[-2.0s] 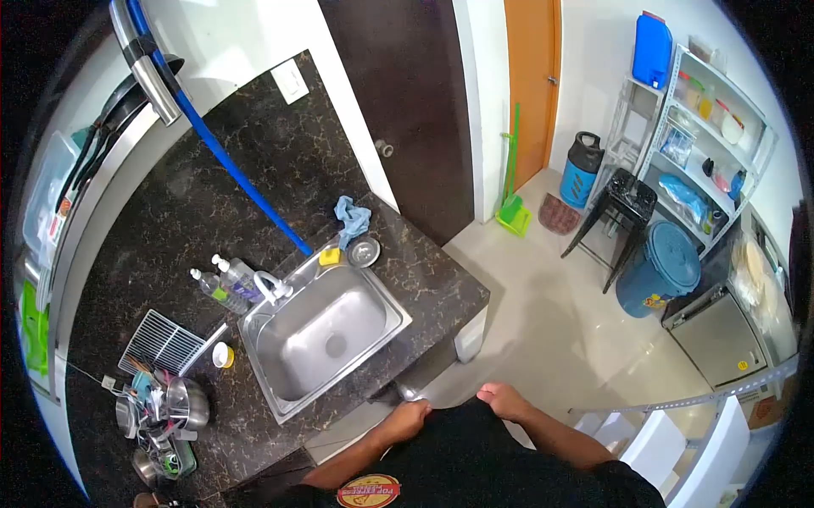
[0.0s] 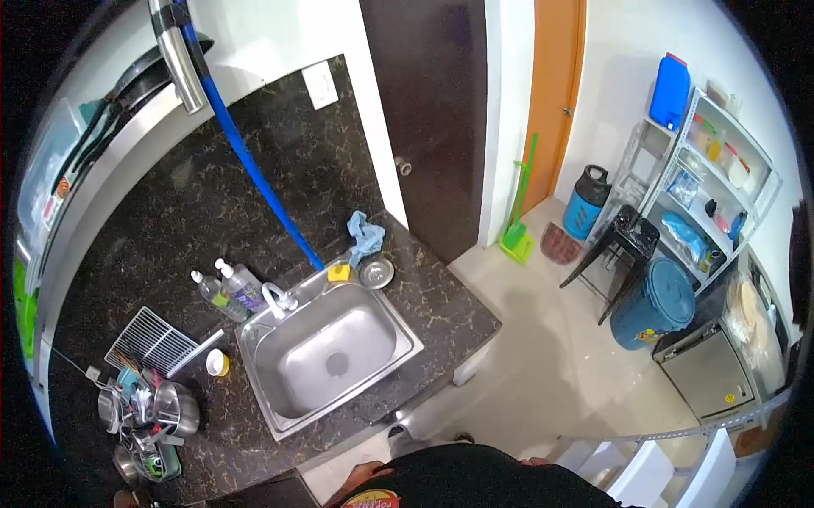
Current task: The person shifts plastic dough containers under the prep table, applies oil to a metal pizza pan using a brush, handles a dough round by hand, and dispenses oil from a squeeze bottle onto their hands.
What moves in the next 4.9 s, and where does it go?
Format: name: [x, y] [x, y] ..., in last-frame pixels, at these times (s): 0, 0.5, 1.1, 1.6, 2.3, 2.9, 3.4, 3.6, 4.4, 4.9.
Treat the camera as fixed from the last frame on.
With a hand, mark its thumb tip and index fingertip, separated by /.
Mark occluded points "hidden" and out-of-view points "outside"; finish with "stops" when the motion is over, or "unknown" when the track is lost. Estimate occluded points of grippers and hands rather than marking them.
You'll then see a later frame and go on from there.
left hand: [381, 482]/[390, 477] [378, 457]/[378, 454] [431, 390]/[420, 384] [512, 433]/[496, 420] [605, 240]/[603, 243] [654, 209]/[655, 204] [598, 222]/[595, 220] [557, 241]/[551, 241] [561, 223]/[556, 227] [603, 240]/[599, 244]
right hand: [525, 462]/[523, 467] [519, 428]/[521, 429] [504, 448]/[493, 446] [552, 447]/[543, 445] [621, 341]/[613, 335] [685, 212]/[676, 207] [643, 230]/[634, 235] [633, 280]/[632, 285] [632, 284]/[630, 290] [668, 277]/[662, 282]

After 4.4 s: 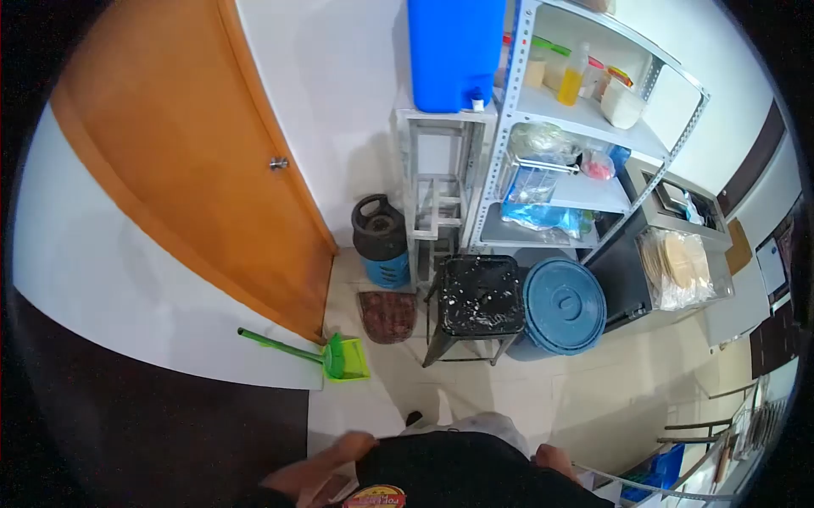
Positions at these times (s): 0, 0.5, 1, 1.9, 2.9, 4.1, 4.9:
left hand: [378, 443]/[376, 442] [451, 427]/[449, 427] [476, 425]/[477, 425] [403, 439]/[397, 436] [515, 396]/[509, 398] [769, 319]/[770, 324] [750, 339]/[750, 341]
right hand: [527, 464]/[527, 461] [577, 409]/[570, 418] [596, 397]/[595, 403] [518, 400]/[516, 400] [560, 420]/[559, 420] unknown

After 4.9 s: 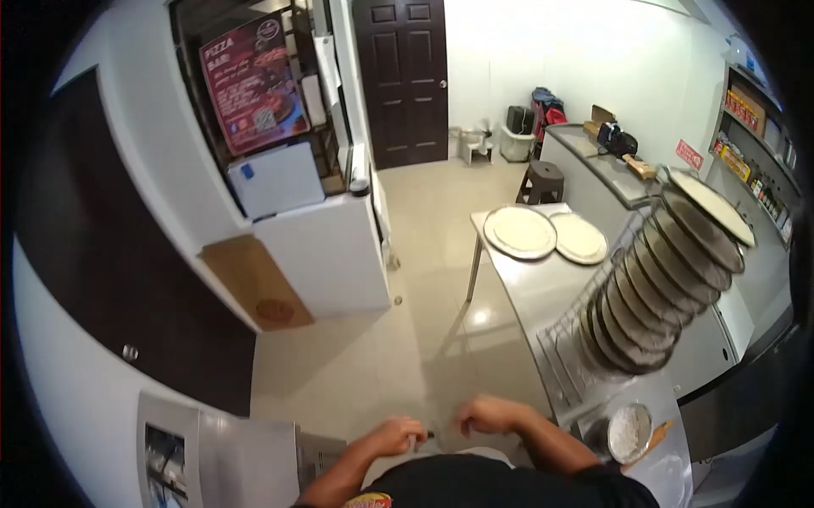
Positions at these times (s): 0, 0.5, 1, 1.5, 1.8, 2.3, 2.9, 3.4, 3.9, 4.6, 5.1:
left hand: [397, 431]/[400, 429] [412, 262]/[421, 264] [400, 173]/[405, 171] [420, 134]/[423, 134] [451, 117]/[454, 118] [493, 117]/[497, 118] [564, 127]/[569, 128] [612, 148]/[616, 151] [653, 183]/[654, 187] [711, 256]/[707, 255] [744, 294]/[745, 296]
right hand: [479, 412]/[461, 402] [488, 280]/[478, 276] [418, 173]/[410, 170] [448, 143]/[444, 142] [467, 114]/[464, 113] [513, 119]/[513, 120] [582, 137]/[582, 137] [622, 159]/[619, 158] [645, 200]/[647, 205] [707, 253]/[709, 258] [708, 313]/[709, 322]

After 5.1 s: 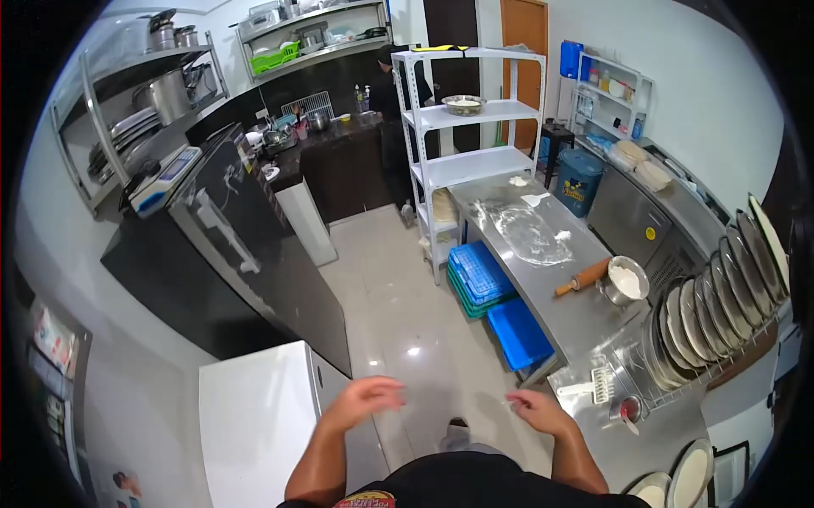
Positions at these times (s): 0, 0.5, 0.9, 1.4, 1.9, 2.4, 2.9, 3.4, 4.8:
wooden rolling pin: [588, 276] [588, 276] [588, 276] [591, 271] [529, 192] [511, 190] stops
left hand: [385, 405]/[399, 395] [396, 286]/[407, 285] [442, 223]/[451, 225] [490, 192]/[499, 195] [482, 177]/[488, 177] [460, 181]/[465, 183] [492, 177]/[497, 174] [520, 182]/[534, 176] [425, 111]/[435, 103]
right hand: [520, 404]/[514, 390] [468, 294]/[464, 289] [547, 254]/[553, 256] [581, 266]/[584, 274] [516, 185]/[517, 188] [498, 182]/[500, 189] [523, 205]/[526, 214] [563, 198]/[558, 189] [459, 116]/[455, 124]

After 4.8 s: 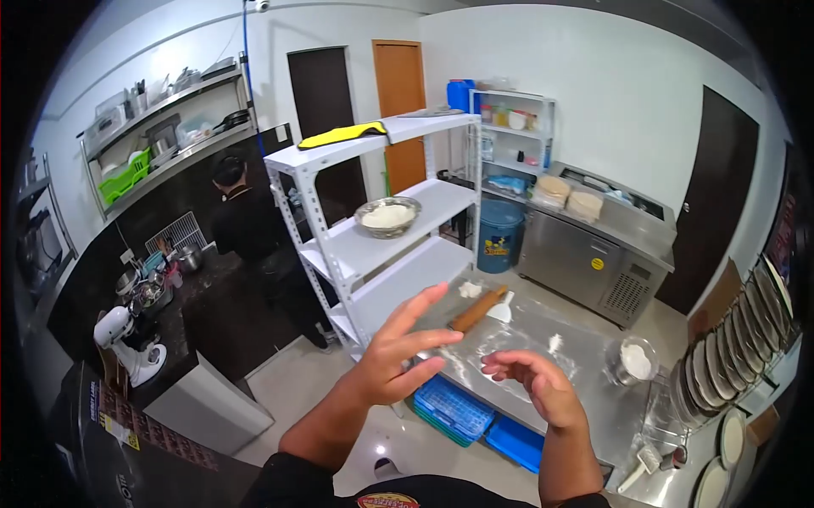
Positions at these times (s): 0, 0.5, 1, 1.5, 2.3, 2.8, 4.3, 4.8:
yellow and gray microfiber cloth: [342, 135] [349, 133] [366, 149] [412, 280] [525, 330] [457, 360] [565, 379] [577, 347]
left hand: [439, 363]/[456, 337] [349, 154]/[352, 138] [392, 159]/[394, 151] [401, 250]/[405, 214] [454, 387]/[483, 362] [529, 354]/[534, 340] [574, 416]/[593, 415] [563, 376]/[586, 361]
right hand: [546, 381]/[499, 359] [403, 282]/[396, 272] [429, 256]/[424, 247] [392, 271]/[394, 255] [552, 324]/[542, 301] [390, 386]/[401, 352] [540, 306]/[542, 293] [554, 348]/[554, 336]

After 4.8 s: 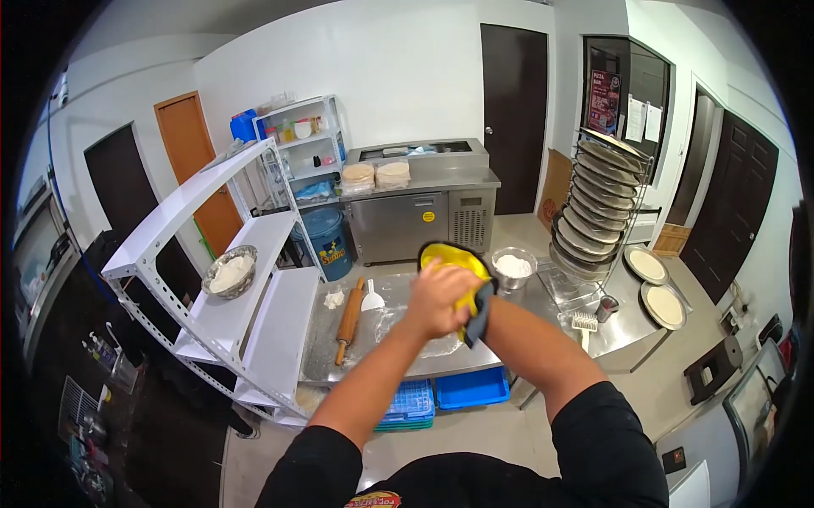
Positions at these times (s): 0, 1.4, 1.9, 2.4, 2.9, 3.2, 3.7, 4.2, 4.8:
yellow and gray microfiber cloth: [460, 279] [461, 366] [383, 268] [514, 315] [460, 330] [427, 357] [396, 367] [510, 276] [221, 276]
left hand: [469, 304]/[478, 281] [506, 361]/[508, 333] [376, 236]/[379, 209] [445, 225]/[450, 207] [425, 217]/[434, 204] [458, 250]/[453, 241] [470, 323]/[469, 317] [465, 308]/[478, 287] [269, 270]/[264, 256]
right hand: [442, 292]/[436, 284] [528, 88]/[535, 61] [455, 306]/[455, 280] [460, 258]/[453, 248] [432, 332]/[434, 310] [410, 400]/[402, 365] [407, 394]/[400, 375] [544, 260]/[517, 259] [385, 289]/[379, 285]

